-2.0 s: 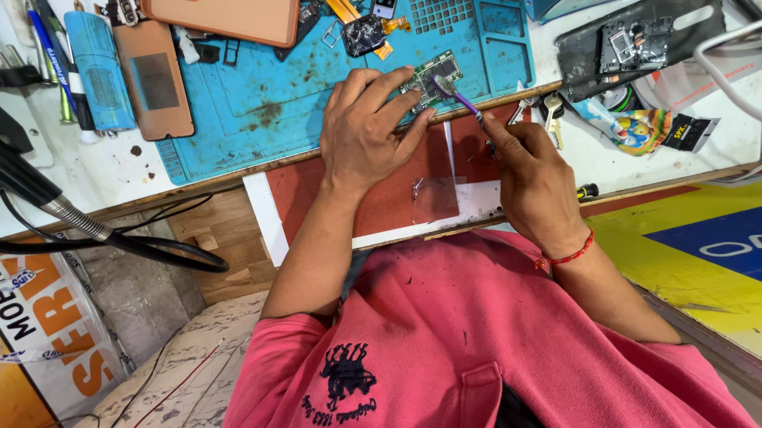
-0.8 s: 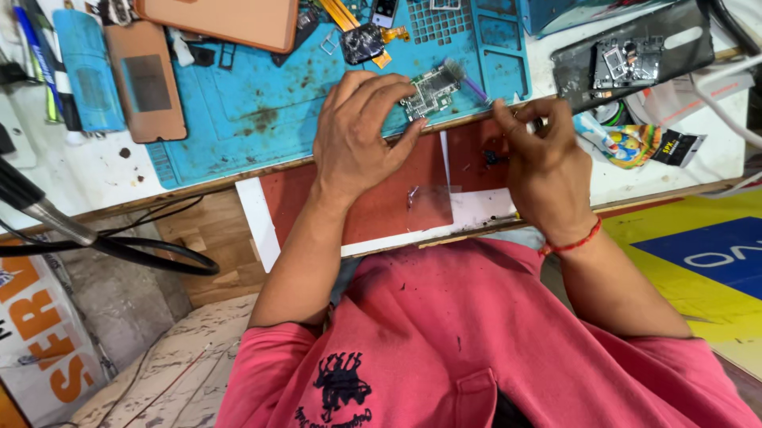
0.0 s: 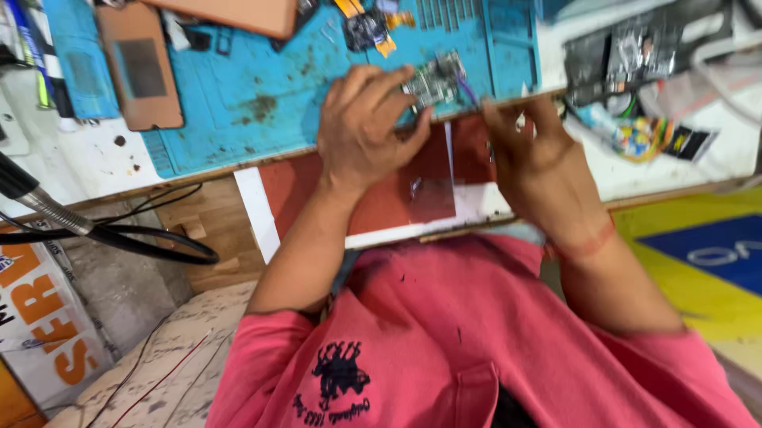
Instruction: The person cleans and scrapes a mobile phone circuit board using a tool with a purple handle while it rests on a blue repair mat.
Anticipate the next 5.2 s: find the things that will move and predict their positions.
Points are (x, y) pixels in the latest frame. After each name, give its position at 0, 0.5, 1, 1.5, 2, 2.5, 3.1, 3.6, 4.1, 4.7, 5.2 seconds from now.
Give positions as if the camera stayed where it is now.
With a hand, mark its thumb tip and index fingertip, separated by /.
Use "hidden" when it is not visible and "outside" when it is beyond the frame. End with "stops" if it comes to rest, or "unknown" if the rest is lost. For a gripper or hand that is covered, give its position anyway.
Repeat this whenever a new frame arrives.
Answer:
purple-handled toothbrush: (469, 94) (473, 93) (480, 78) (482, 79) (489, 93) (470, 105) (473, 92) (457, 119) (466, 98) (472, 118) (472, 98)
green phone circuit board: (435, 82) (435, 70) (432, 82) (435, 84) (436, 81) (438, 76) (434, 81) (437, 81) (426, 95) stops
left hand: (426, 112)/(409, 102) (426, 97)/(409, 92) (432, 110)/(414, 65) (423, 112)/(415, 64) (424, 108)/(415, 101) (428, 106)/(415, 100) (429, 111)/(415, 101) (430, 114)/(412, 102) (518, 349)/(506, 322) (608, 375)/(598, 280) (556, 189)/(521, 107)
right hand: (498, 144)/(486, 107) (519, 141)/(487, 108) (526, 129)/(500, 93) (517, 134)/(500, 100) (512, 143)/(498, 104) (512, 159)/(489, 121) (519, 149)/(491, 105) (503, 162)/(472, 133) (509, 153)/(483, 114) (508, 164)/(491, 132) (506, 137)/(490, 107)

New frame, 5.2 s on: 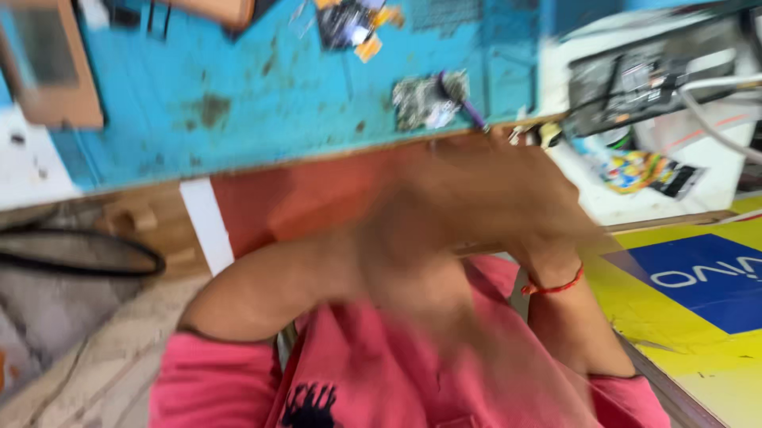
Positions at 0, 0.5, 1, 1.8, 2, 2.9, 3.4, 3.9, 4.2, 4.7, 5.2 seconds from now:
purple-handled toothbrush: (470, 111) (488, 114) (498, 96) (465, 120) (487, 92) (455, 111) (440, 128) (477, 119) (479, 114) (478, 81) (470, 130)
green phone circuit board: (430, 101) (443, 80) (441, 77) (440, 77) (436, 74) (436, 72) (440, 82) (435, 79) (437, 81) (436, 75) (429, 84)
left hand: (573, 253)/(549, 159) (443, 127)/(429, 58) (437, 118)/(429, 58) (424, 126)/(426, 55) (425, 127)/(424, 57) (427, 132)/(438, 25) (427, 129)/(438, 29) (427, 129)/(426, 54) (432, 125)/(428, 54) (431, 128)/(429, 62) (429, 127)/(420, 62)
right hand: (500, 157)/(490, 124) (520, 172)/(505, 128) (534, 160)/(520, 112) (502, 177)/(479, 127) (524, 162)/(507, 107) (496, 170)/(473, 112) (492, 174)/(471, 129) (518, 175)/(493, 126) (508, 165)/(491, 115) (494, 162)/(492, 109) (481, 198)/(480, 146)

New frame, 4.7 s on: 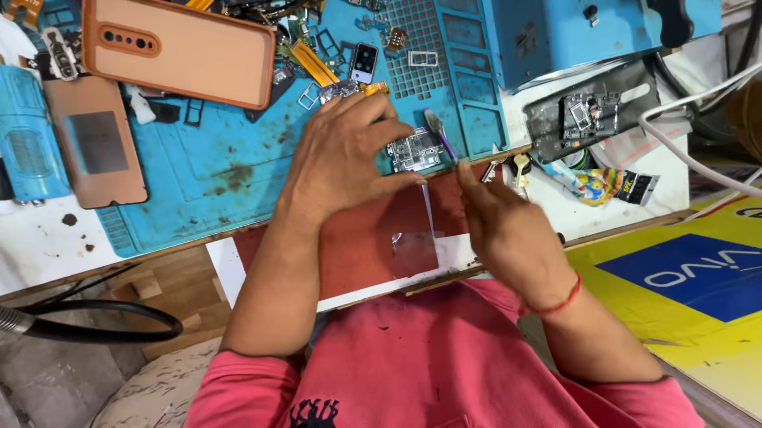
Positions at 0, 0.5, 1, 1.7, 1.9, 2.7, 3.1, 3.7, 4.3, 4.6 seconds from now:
purple-handled toothbrush: (449, 149) (449, 187) (438, 154) (443, 171) (451, 192) (453, 175) (429, 187) (462, 154) (450, 186) (447, 189)
green phone circuit board: (414, 150) (411, 157) stops
right hand: (474, 210)/(463, 168) (468, 241)/(460, 199) (460, 215)/(451, 175) (477, 231)/(458, 192) (489, 238)/(465, 200) (492, 227)/(465, 194) (472, 241)/(445, 202) (504, 209)/(479, 171) (468, 241)/(459, 200) (470, 243)/(457, 204)

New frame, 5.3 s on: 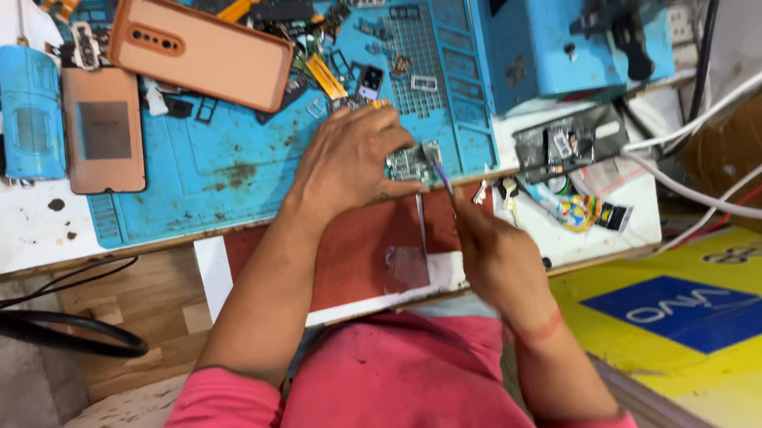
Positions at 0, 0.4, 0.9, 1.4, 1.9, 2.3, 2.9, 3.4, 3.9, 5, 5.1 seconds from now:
purple-handled toothbrush: (443, 176) (434, 153) (443, 192) (429, 161) (447, 193) (450, 179) (450, 174) (439, 194) (418, 195) (460, 173) (429, 200)
left hand: (416, 193)/(400, 149) (419, 196)/(403, 153) (419, 191)/(399, 145) (416, 198)/(400, 152) (417, 192)/(401, 146) (409, 199)/(400, 151) (411, 203)/(405, 148) (413, 200)/(406, 137) (411, 202)/(410, 135) (413, 198)/(402, 143) (408, 194)/(401, 142)
right hand: (463, 226)/(452, 191) (454, 205)/(447, 179) (468, 240)/(454, 203) (449, 213)/(442, 181) (464, 236)/(458, 199) (478, 235)/(455, 200) (483, 222)/(463, 188) (472, 231)/(449, 196) (468, 235)/(442, 202) (491, 231)/(469, 196) (465, 245)/(448, 214)

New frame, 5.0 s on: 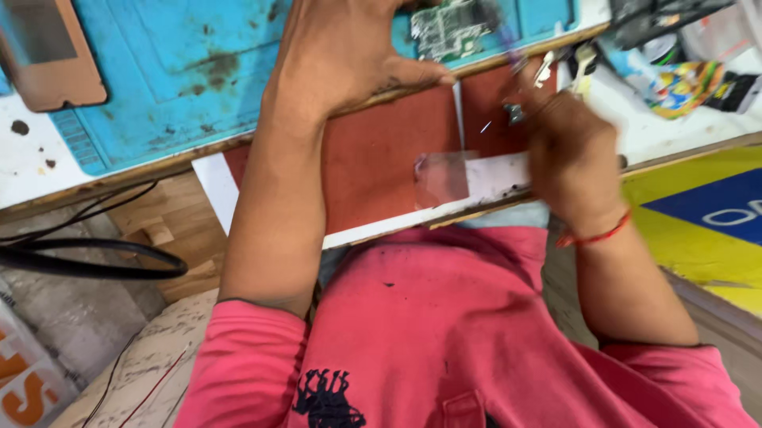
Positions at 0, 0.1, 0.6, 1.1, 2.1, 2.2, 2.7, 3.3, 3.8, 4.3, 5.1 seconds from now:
purple-handled toothbrush: (510, 45) (465, 90) (474, 73) (486, 31) (489, 95) (489, 64) (494, 69) (484, 22) (490, 78) (466, 21) (476, 87)
green phone circuit board: (452, 29) (451, 35) (444, 36) (443, 38) (442, 34) (451, 33) (454, 25) (443, 30) (437, 43) (446, 24) (436, 24)
left hand: (443, 88)/(429, 6) (437, 83)/(426, 2) (433, 91)/outside (435, 94)/outside (438, 83)/(427, 8) (439, 87)/(424, 15) (446, 78)/(432, 5) (442, 82)/(422, 11) (437, 80)/(416, 7) (451, 74)/(430, 1) (436, 75)/outside
right hand: (546, 127)/(521, 78) (510, 148)/(489, 107) (525, 127)/(490, 82) (526, 95)/(503, 49) (503, 173)/(498, 113) (508, 148)/(502, 90) (509, 148)/(502, 91) (522, 110)/(502, 57) (520, 148)/(502, 96) (500, 111)/(490, 59) (494, 156)/(490, 101)

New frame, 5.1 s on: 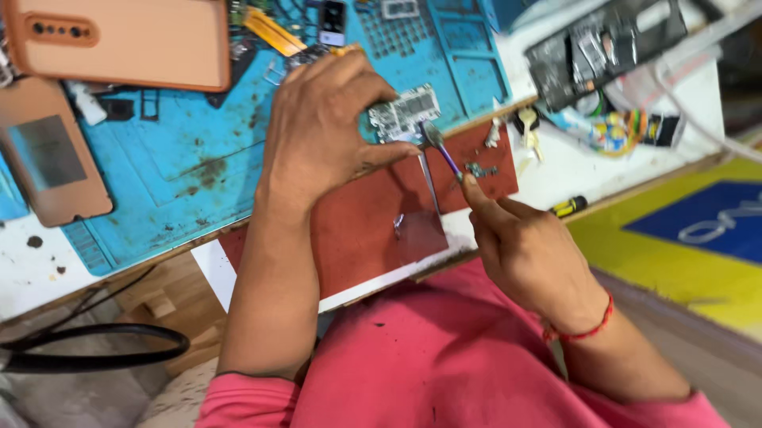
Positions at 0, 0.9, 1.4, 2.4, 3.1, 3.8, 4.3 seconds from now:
purple-handled toothbrush: (449, 159) (437, 123) (449, 136) (417, 154) (428, 157) (453, 162) (454, 140)
green phone circuit board: (404, 115) (413, 115) (414, 119) (411, 120) (411, 119) (408, 131) (410, 118)
left hand: (411, 155)/(385, 98) (425, 162)/(395, 99) (404, 168)/(391, 97) (405, 164)/(392, 85) (405, 168)/(387, 102) (400, 173)/(385, 115) (401, 166)/(389, 103)
right hand: (476, 217)/(463, 171) (480, 190)/(456, 146) (501, 184)/(460, 142) (481, 209)/(441, 166) (487, 198)/(449, 167) (499, 209)/(472, 172) (486, 201)/(471, 158)

